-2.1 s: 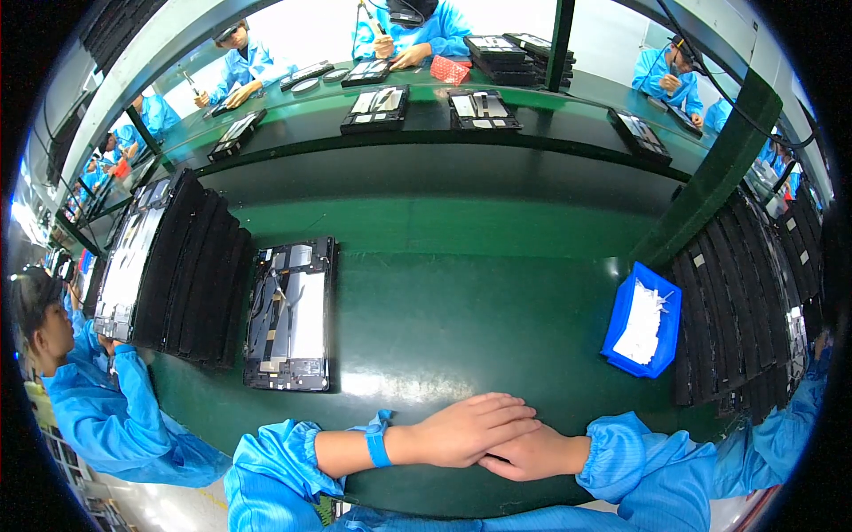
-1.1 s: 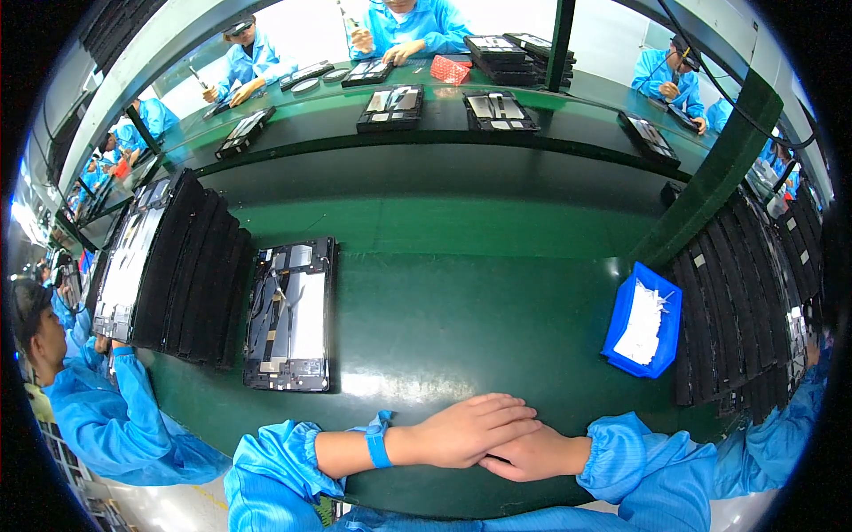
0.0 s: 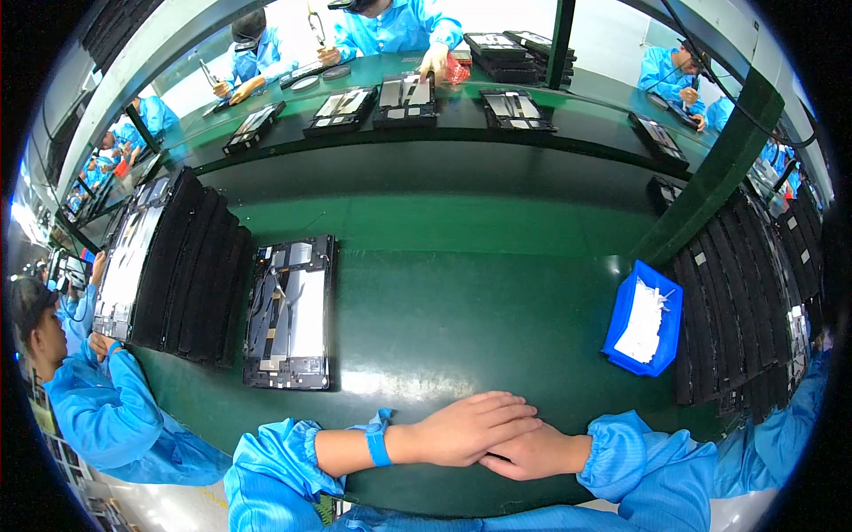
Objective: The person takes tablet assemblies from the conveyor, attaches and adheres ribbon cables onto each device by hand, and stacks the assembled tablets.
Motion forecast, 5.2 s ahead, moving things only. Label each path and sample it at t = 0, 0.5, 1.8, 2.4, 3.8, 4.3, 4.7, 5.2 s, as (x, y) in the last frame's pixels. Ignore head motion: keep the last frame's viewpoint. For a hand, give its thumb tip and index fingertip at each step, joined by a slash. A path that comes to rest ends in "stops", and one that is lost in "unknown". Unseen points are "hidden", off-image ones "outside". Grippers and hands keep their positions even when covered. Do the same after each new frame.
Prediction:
right hand: (483, 466)/(475, 451) (485, 466)/(475, 449) (486, 465)/(476, 454) (484, 466)/(475, 448) (484, 466)/(475, 448) (484, 467)/(473, 451) (484, 466)/(475, 453) (513, 466)/(491, 452)

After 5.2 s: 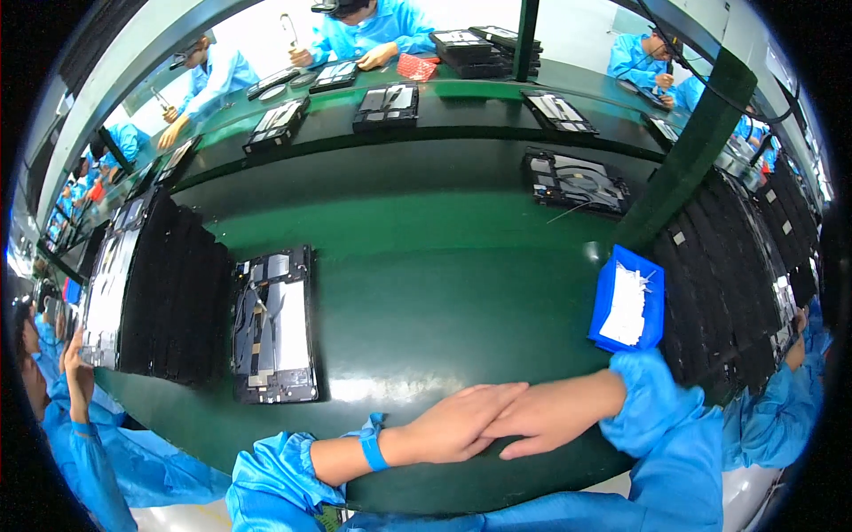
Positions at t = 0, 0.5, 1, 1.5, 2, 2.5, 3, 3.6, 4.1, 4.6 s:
open black tablet assembly with ribbon cables: (576, 182) (570, 174) (560, 201) (523, 159) (477, 363) (463, 390) (463, 386) (474, 391) (466, 380) (467, 384)
left hand: (497, 435)/(528, 390) (500, 435)/(523, 419) (502, 432)/(519, 419) (485, 390)/(494, 355) (473, 454)/(415, 379) (477, 410)/(468, 383) (471, 462)/(481, 453) (471, 403)/(465, 395) (464, 400)/(453, 393) (462, 395)/(460, 382)
right hand: (506, 460)/(483, 449) (551, 146)/(549, 135) (539, 180)/(545, 180) (524, 110)/(527, 96) (525, 298)/(511, 284) (527, 413)/(517, 406) (504, 437)/(496, 428) (642, 297)/(644, 289) (498, 488)/(480, 463) (507, 428)/(504, 411)

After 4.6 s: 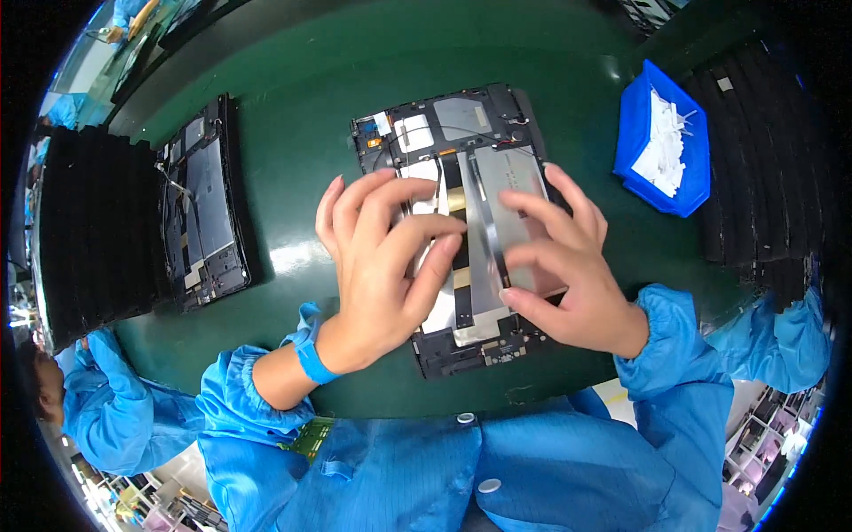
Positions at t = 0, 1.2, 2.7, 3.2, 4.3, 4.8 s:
open black tablet assembly with ribbon cables: (455, 226) (459, 231) (459, 225) (459, 223) (198, 211) (194, 208)
left hand: (451, 244)/(447, 224) (490, 260)/(480, 251) (490, 256)/(474, 252) (489, 258)/(474, 244) (421, 235)/(416, 202) (448, 252)/(455, 227)
right hand: (517, 293)/(513, 268) (557, 311)/(555, 302) (522, 326)/(524, 319) (515, 347)/(516, 327) (329, 118)/(354, 46) (231, 171)/(256, 110)

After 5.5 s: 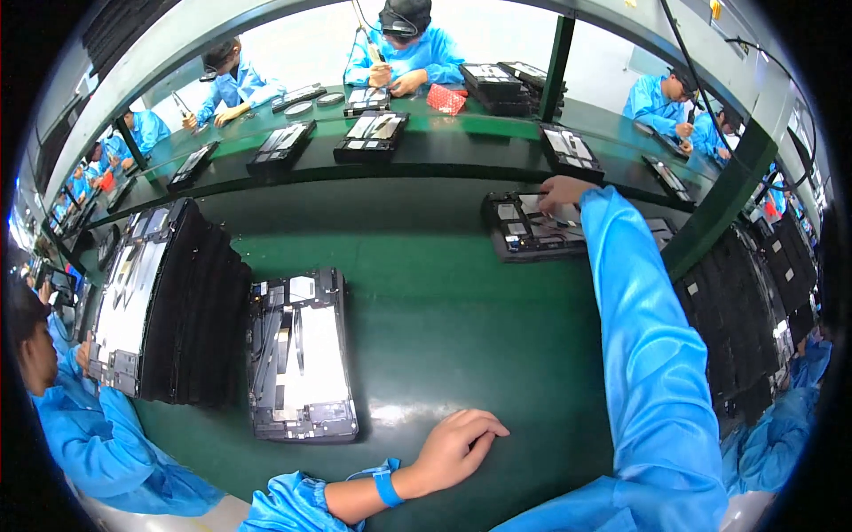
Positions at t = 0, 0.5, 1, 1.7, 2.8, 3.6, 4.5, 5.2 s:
open black tablet assembly with ribbon cables: (543, 223) (554, 243) (526, 357) (516, 424) (502, 414) (505, 418) (509, 409) (516, 413)
left hand: (493, 437)/(504, 433) (493, 430)/(504, 427) (509, 458)/(451, 381) (509, 444)/(516, 432) (499, 515)/(508, 520) (509, 436)/(508, 428) (534, 496)/(558, 493) (533, 492)/(546, 486)
right hand: (544, 208)/(542, 197) (556, 213)/(562, 204) (566, 320)/(555, 297) (560, 434)/(560, 413) (546, 437)/(555, 436) (529, 511)/(515, 491) (541, 479)/(530, 474) (627, 394)/(623, 391)

